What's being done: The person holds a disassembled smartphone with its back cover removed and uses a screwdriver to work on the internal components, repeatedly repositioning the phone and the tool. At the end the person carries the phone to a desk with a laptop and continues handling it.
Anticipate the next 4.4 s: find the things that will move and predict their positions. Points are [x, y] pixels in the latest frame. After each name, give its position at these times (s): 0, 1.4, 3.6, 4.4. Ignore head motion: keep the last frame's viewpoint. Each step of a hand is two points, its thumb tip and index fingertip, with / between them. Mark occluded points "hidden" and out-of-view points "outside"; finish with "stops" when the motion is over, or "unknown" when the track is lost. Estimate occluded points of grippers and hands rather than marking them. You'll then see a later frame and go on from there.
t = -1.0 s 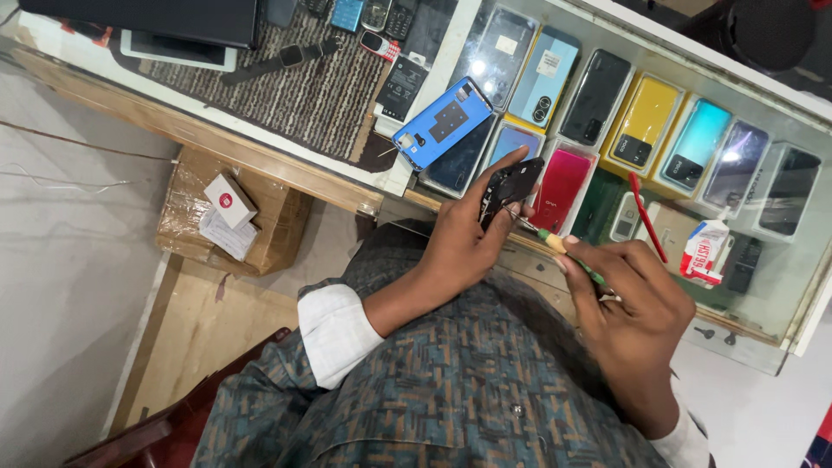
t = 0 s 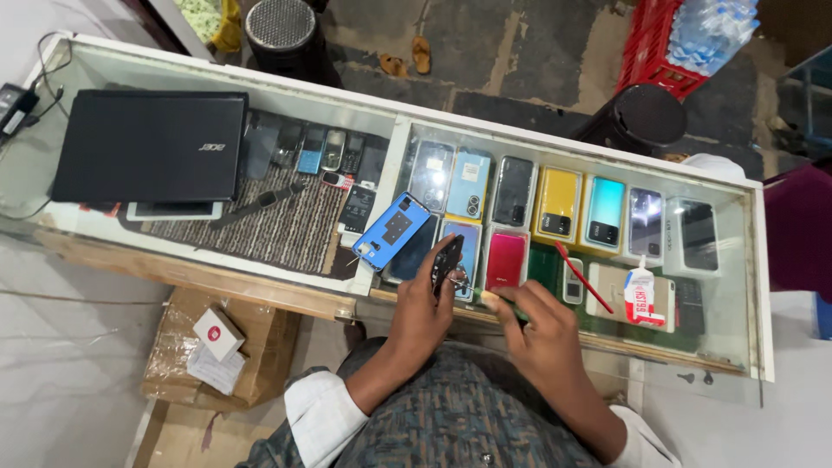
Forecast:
black smartphone with exposed battery: [446, 263] [470, 232] [375, 270] [371, 277]
green and yellow screwdriver: [498, 303] [506, 276] [529, 286] [529, 286]
left hand: [450, 278]/[449, 234] [474, 248]/[473, 213] [339, 238]/[379, 221] [337, 246]/[379, 232]
right hand: [494, 299]/[498, 291] [510, 263]/[515, 257] unknown

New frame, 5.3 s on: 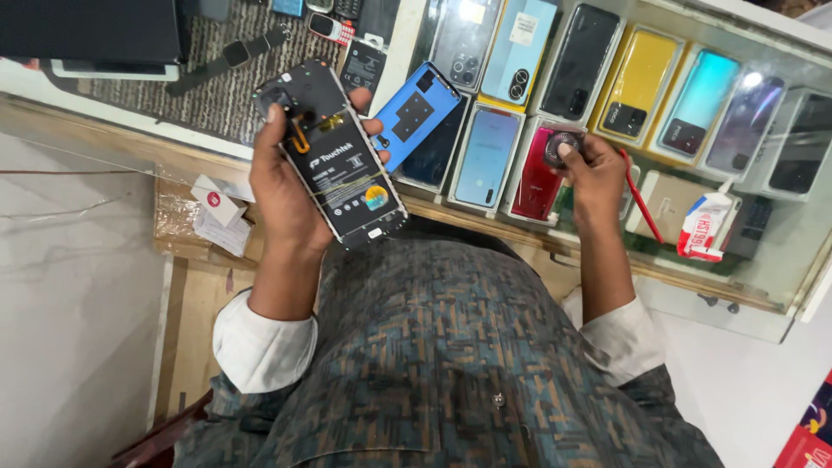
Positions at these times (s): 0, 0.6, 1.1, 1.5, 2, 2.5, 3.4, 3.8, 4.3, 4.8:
black smartphone with exposed battery: [330, 155] [291, 163] [288, 174] [291, 160] [270, 124] [370, 160] [561, 456] outside outside outside
blue phone back cover: [412, 116] [412, 116] [396, 115] [398, 114] [416, 128] [438, 154] [438, 154] [438, 154] hidden hidden
small round black camera cover: [563, 148] [547, 119] [547, 119] [547, 119] [547, 119] [547, 119] [547, 119] hidden hidden hidden
left hand: [271, 108]/[335, 82] [222, 129]/[275, 91] [213, 139]/[278, 105] [213, 116]/[288, 85] [239, 97]/[291, 54] [338, 154]/[393, 94] outside/[608, 461] outside outside outside
right hand: [559, 131]/[560, 121] [571, 116]/[589, 99] [443, 153]/[424, 134] [424, 143]/[419, 136] [416, 163]/[419, 151] [406, 229]/[403, 222] outside outside outside outside

